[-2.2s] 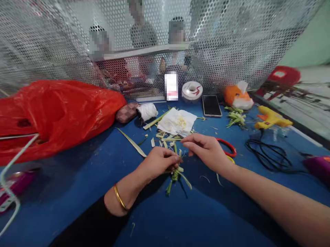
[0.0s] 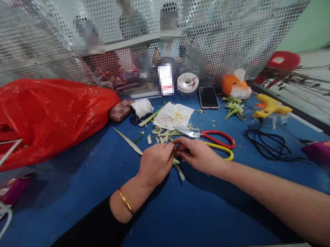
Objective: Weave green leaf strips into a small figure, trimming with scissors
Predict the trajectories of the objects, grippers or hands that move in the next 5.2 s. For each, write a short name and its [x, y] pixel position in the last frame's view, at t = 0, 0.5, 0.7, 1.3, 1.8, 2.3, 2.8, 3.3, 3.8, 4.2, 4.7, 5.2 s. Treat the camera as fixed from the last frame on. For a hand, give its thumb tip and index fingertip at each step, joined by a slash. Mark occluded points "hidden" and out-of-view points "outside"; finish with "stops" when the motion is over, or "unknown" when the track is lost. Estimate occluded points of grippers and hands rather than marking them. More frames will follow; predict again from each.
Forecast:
woven green leaf figure: [175, 162] [176, 159] [175, 157] [174, 158] [172, 157] [170, 157] [172, 159] [172, 161] stops
left hand: [172, 151]/[172, 154] [174, 150]/[173, 153] [173, 150]/[172, 153] [170, 150]/[172, 152] [164, 148]/[165, 152] [165, 148]/[166, 152] [174, 146]/[172, 151] [172, 146]/[171, 151] [171, 147]/[171, 153] [174, 146]/[171, 153] [175, 144]/[172, 153] [177, 154]/[176, 152]
right hand: [178, 152]/[171, 148] [181, 150]/[177, 151] [181, 148]/[179, 149] [186, 151]/[184, 155] [194, 157]/[191, 163] [178, 151]/[180, 155] [178, 150]/[180, 153] [179, 151]/[180, 155] [182, 152]/[180, 156] [178, 150]/[180, 153] [178, 151]/[179, 154] [177, 148]/[181, 151]

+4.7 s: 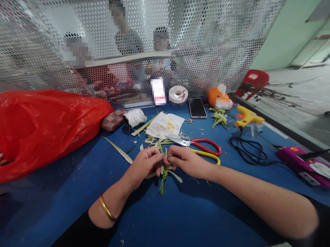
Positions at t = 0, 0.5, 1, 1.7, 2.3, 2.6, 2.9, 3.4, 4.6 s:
left hand: [167, 154]/[164, 163] [169, 164]/[168, 161] [171, 164]/[168, 165] [170, 163]/[167, 164] [169, 160]/[164, 161] [167, 157]/[162, 159] [165, 157]/[165, 156] [168, 160]/[165, 158] [162, 158]/[164, 158]
right hand: [170, 160]/[171, 163] [169, 158]/[172, 160] [169, 157]/[164, 154] [170, 156]/[172, 159] [170, 157]/[170, 158] [170, 158]/[168, 153] [172, 161]/[166, 157] [174, 157]/[168, 154] [171, 160]/[164, 156]

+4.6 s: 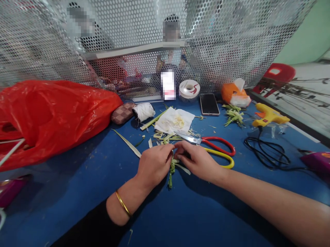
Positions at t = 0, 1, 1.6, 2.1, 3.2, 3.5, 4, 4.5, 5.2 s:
woven green leaf figure: [173, 166] [174, 166] [177, 164] [177, 163] [178, 157] [178, 156] [176, 155] [174, 161] [172, 163]
left hand: [171, 153]/[173, 153] [176, 153]/[179, 151] [173, 151]/[177, 153] [172, 151]/[175, 152] [171, 150]/[174, 153] [172, 150]/[174, 152] [172, 146]/[172, 149] [175, 147]/[174, 153] [175, 149]/[173, 153]
right hand: [180, 156]/[173, 151] [179, 153]/[180, 157] [179, 152]/[179, 155] [177, 151]/[177, 154] [186, 140]/[188, 145] [186, 139]/[190, 144] [183, 142]/[188, 149] [180, 144]/[186, 152] [175, 157]/[174, 160]

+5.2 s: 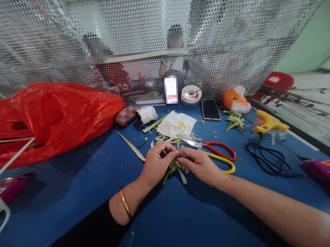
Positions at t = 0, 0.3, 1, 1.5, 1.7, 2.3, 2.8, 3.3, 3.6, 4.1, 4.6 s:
woven green leaf figure: [174, 166] [177, 158] [176, 157] [168, 146] [164, 143] [160, 140] [154, 135] [149, 134] [151, 136] [154, 138] [156, 139]
scissors with red and yellow handles: [209, 150] [209, 150] [209, 150] [209, 150] [209, 150] [205, 149] [216, 139] [196, 164] [194, 169] stops
left hand: [178, 152]/[175, 156] [179, 150]/[175, 145] [182, 154]/[183, 159] [171, 146]/[173, 145] [165, 142]/[167, 140] [162, 137]/[163, 137] [157, 133]/[158, 131] [154, 133]/[151, 131] [157, 135]/[151, 128] [159, 138]/[156, 130] [160, 141]/[155, 129]
right hand: [178, 160]/[177, 163] [182, 147]/[185, 154] [183, 150]/[184, 157] [183, 157]/[182, 162] [183, 174]/[181, 173] [220, 153]/[204, 141] [217, 144]/[202, 132] [198, 152]/[187, 175] [193, 153]/[177, 169] [190, 152]/[174, 165] [187, 152]/[174, 164]

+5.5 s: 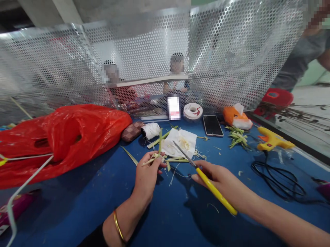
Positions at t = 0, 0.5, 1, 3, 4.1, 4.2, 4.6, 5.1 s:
woven green leaf figure: [159, 156] [171, 172] [176, 173] [180, 178] [179, 178] [178, 178] [175, 177] [168, 172]
left hand: [163, 155]/[162, 154] [176, 169]/[174, 165] [174, 173]/[171, 156] [181, 184]/[183, 174] [176, 177]/[178, 170] [180, 182]/[178, 174] [176, 181]/[175, 176] [170, 159]/[169, 161]
right hand: [191, 175]/[192, 173] [185, 129]/[186, 126] [158, 122]/[158, 119] unknown

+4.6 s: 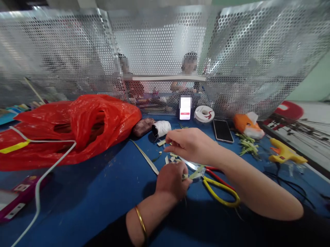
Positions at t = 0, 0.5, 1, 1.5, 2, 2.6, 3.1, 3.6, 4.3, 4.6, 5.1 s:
woven green leaf figure: [187, 176] [183, 171] [196, 156] [188, 166] [188, 168] [194, 172] [194, 170] [187, 165] [176, 155] [174, 154] [179, 159]
scissors with red and yellow handles: [211, 180] [211, 180] [211, 180] [211, 180] [211, 180] [211, 180] [211, 180] [210, 178] [219, 173] [217, 177] [216, 183]
left hand: [188, 180]/[187, 175] [187, 159]/[183, 160] [186, 157]/[185, 157] [192, 165]/[190, 168] [193, 167]/[191, 169] [199, 171]/[196, 173] [198, 169]/[194, 170] [190, 164]/[187, 161] [178, 153]/[177, 153] [175, 151]/[174, 152] [180, 158]/[181, 161]
right hand: [168, 147]/[170, 145] [186, 169]/[190, 170] [203, 153]/[205, 157] [191, 165]/[192, 168] [198, 158]/[196, 164] [197, 163]/[203, 171] [197, 161]/[201, 170] [225, 186]/[208, 170] [215, 183]/[204, 161] [210, 192]/[201, 165] [204, 190]/[198, 171]

